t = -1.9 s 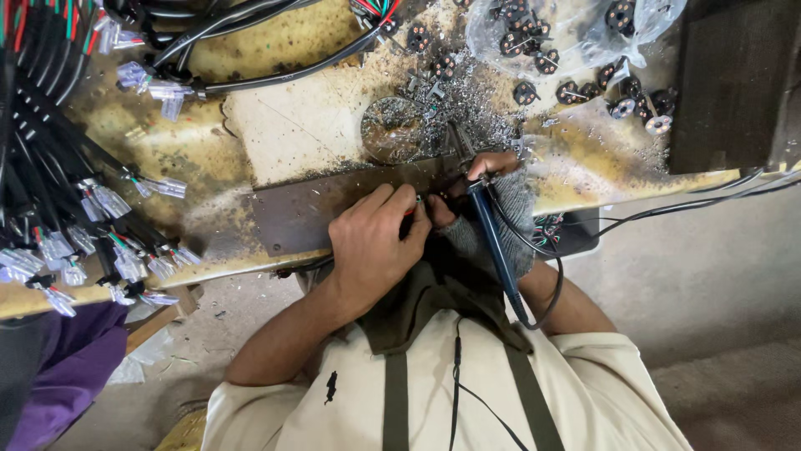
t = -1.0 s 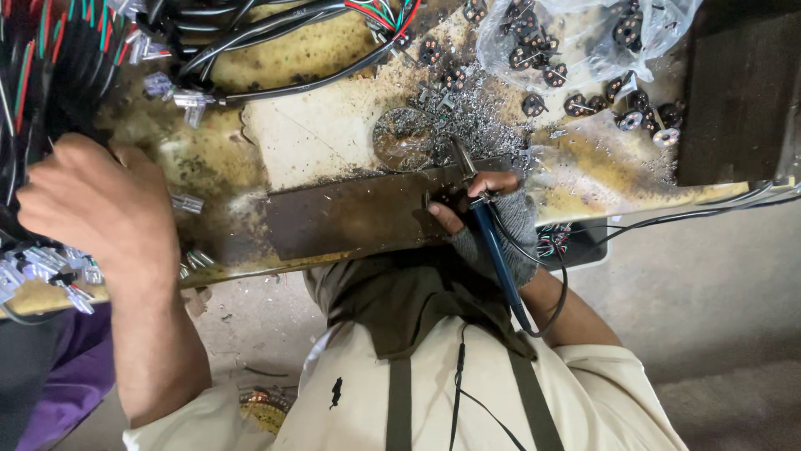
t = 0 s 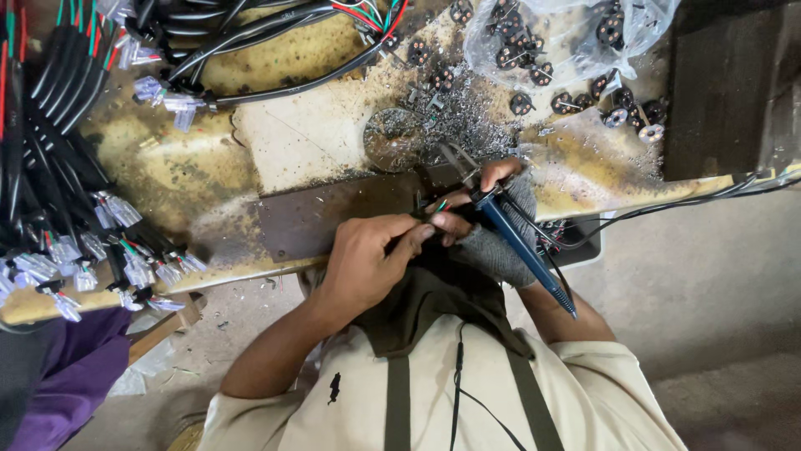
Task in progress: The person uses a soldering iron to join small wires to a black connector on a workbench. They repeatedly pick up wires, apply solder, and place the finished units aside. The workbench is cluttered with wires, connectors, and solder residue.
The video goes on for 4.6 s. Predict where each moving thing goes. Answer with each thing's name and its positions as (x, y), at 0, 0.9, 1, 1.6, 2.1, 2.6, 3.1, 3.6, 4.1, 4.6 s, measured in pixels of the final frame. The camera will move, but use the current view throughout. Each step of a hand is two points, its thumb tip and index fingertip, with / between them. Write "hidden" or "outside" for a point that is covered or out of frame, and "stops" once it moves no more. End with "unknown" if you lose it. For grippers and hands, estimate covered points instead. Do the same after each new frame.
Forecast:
blue soldering iron: (503, 225) (521, 238) (520, 239) (506, 247) (484, 255) (520, 282) (523, 284) (521, 282) (522, 284) (493, 297)
black cable with colored wires: (394, 241) (420, 244) (419, 244) (415, 236) (417, 234) (428, 250) (434, 250) (436, 245) (435, 251) (436, 256)
small round black connector: (424, 202) (424, 202) (424, 202) (424, 202) (444, 232) (453, 236) stops
left hand: (420, 233)/(414, 235) (444, 222)/(437, 218) (446, 229)/(440, 225) (435, 214)/(429, 212) (436, 218)/(426, 218) (447, 234)/(441, 233) (453, 235)/(443, 236) (454, 231)/(442, 234) (453, 239)/(441, 240) (452, 245)/(442, 246)
right hand: (439, 216)/(472, 190) (469, 235)/(503, 206) (471, 228)/(506, 207) (460, 229)/(494, 212) (453, 239)/(463, 238) (483, 256)/(501, 245) (489, 248)/(500, 238) (496, 262)/(505, 253) (499, 258)/(507, 252) (481, 273)/(485, 276)

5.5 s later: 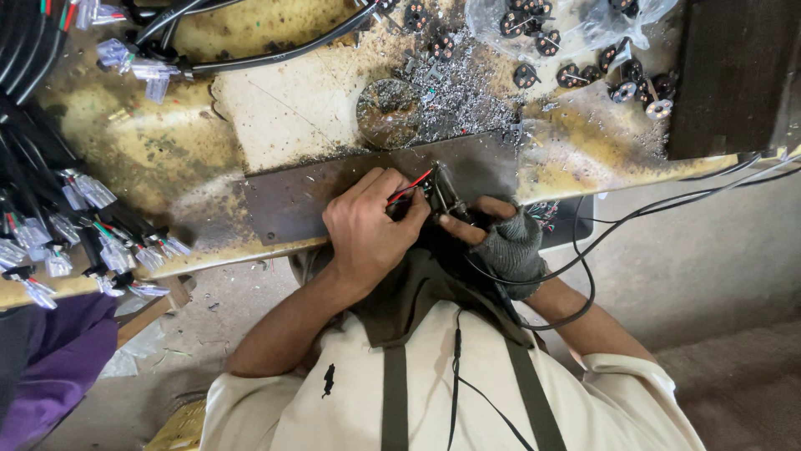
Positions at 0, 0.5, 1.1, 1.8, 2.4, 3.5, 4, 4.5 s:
blue soldering iron: (478, 248) (485, 230) (510, 193) (509, 204) (499, 208) (472, 221) (480, 258) (498, 254)
black cable with colored wires: (396, 208) (400, 214) (409, 238) (389, 218) (377, 171) (379, 211) stops
small round black connector: (425, 187) (432, 194) (435, 216) (434, 197) (416, 172) (411, 187) (405, 179) (407, 181)
left hand: (419, 188)/(403, 195) (424, 199)/(404, 201) (429, 235)/(421, 215) (418, 195)/(419, 180) (398, 146)/(385, 153) (403, 192)/(396, 190) (402, 185)/(387, 192) (402, 186)/(387, 192)
right hand: (445, 232)/(451, 224) (441, 200)/(468, 209) (448, 225)/(471, 155) (437, 183)/(446, 183) (433, 202)/(449, 191) (420, 216)/(442, 207) (448, 244)/(464, 238) (462, 216)/(471, 220)

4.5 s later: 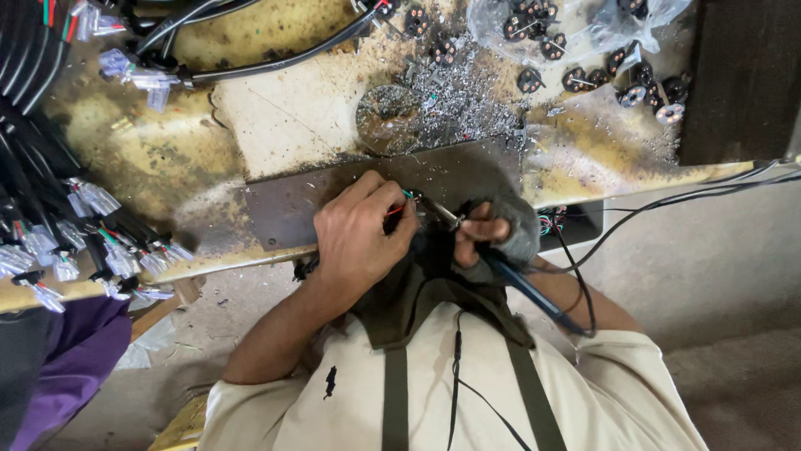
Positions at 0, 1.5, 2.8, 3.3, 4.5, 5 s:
blue soldering iron: (501, 266) (508, 266) (509, 232) (506, 209) (513, 210) (516, 214)
black cable with colored wires: (390, 220) (393, 223) (401, 236) (404, 236) hidden hidden
small round black connector: (414, 198) (419, 202) (421, 217) (422, 216) hidden hidden
small round black connector: hidden hidden hidden hidden (469, 179) (449, 190)
left hand: (409, 202)/(395, 208) (412, 206)/(396, 212) (416, 219)/(402, 226) (419, 217)/(405, 224) (372, 33)/outside outside
right hand: (467, 228)/(475, 232) (472, 238)/(485, 222) (494, 195)/(481, 181) (510, 164)/(497, 161) (460, 191)/(498, 161) (477, 177)/(517, 170)

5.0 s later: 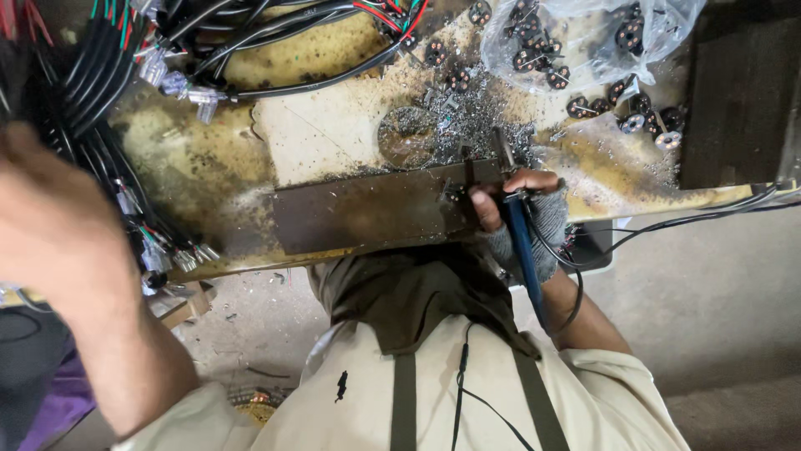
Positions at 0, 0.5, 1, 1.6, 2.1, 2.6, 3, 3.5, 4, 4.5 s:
blue soldering iron: (518, 225) (517, 236) (517, 233) (512, 229) (516, 230) (493, 242) (492, 281) (495, 281) (506, 280) (496, 284)
black cable with colored wires: hidden (412, 248) (396, 238) (395, 238) (380, 191) (385, 226) (391, 226) (394, 228) stops
small round black connector: (458, 195) (458, 195) hidden hidden (454, 191) (432, 217) (425, 211) stops
left hand: (55, 163)/(39, 164) (412, 256)/(398, 262) (420, 225)/(414, 219) (423, 227)/(421, 213) (402, 173)/(387, 176) (415, 216)/(404, 212) stops
right hand: (481, 191)/(519, 184) (451, 218)/(501, 192) (454, 209)/(501, 187) (451, 212)/(496, 186) (464, 199)/(484, 183) (466, 227)/(494, 201) (465, 249)/(477, 242) (465, 262)/(474, 261) (469, 243)/(480, 240) (459, 254)/(469, 253)

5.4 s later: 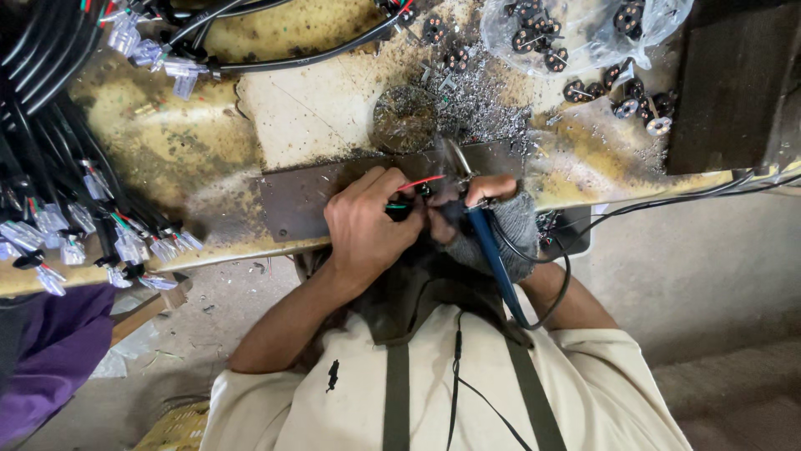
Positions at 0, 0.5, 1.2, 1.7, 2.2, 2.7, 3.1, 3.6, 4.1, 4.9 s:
blue soldering iron: (484, 233) (498, 220) (501, 218) (466, 224) (473, 232) (475, 232) (501, 244) (507, 250) (487, 273) (513, 267)
black cable with colored wires: (398, 209) (392, 219) (393, 173) (385, 220) (380, 223) (389, 215) (395, 217) stops
small round black connector: (424, 190) (432, 185) (425, 167) (414, 196) stops
left hand: (415, 203)/(403, 191) (426, 199)/(422, 183) (410, 150)/(396, 158) (405, 193)/(394, 204) (416, 218)/(410, 215) (412, 203)/(402, 203) (416, 198)/(404, 203) (414, 207)/(404, 206) stops
right hand: (446, 208)/(460, 202) (443, 187)/(490, 177) (444, 188)/(488, 175) (444, 180)/(444, 193) (427, 219)/(451, 205) (422, 215)/(447, 197) (455, 212)/(478, 194) (463, 215)/(477, 199) (455, 235)/(456, 245) (465, 223)/(466, 232)

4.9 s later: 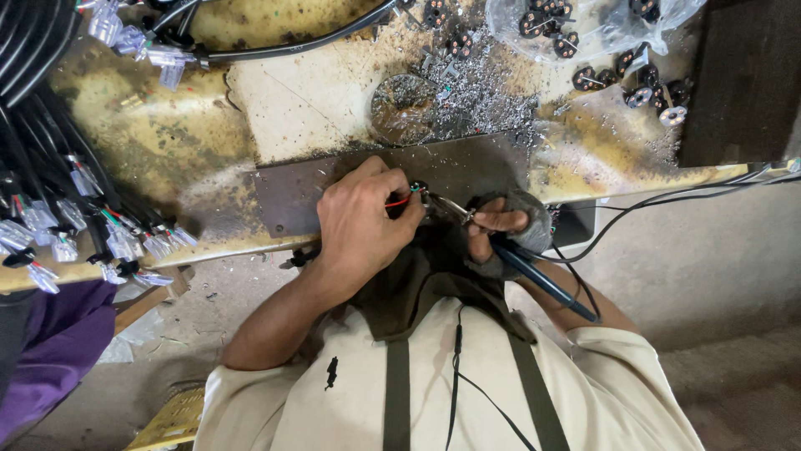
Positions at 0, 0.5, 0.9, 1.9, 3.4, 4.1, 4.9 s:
blue soldering iron: (516, 259) (495, 269) (512, 265) (520, 142) (503, 202) (488, 214) (489, 219)
small round black connector: hidden hidden hidden hidden (467, 165) (440, 184) (439, 181)
left hand: (415, 197)/(399, 202) (417, 201)/(399, 204) (419, 202)/(401, 206) (418, 199)/(403, 201) (420, 196)/(402, 201) (415, 201)/(399, 203) (164, 70)/outside
right hand: (467, 214)/(468, 222) (467, 232)/(472, 239) (466, 228)/(478, 217) (509, 89)/(501, 89) (461, 174)/(492, 158) (436, 188)/(479, 170) (430, 194)/(477, 170)

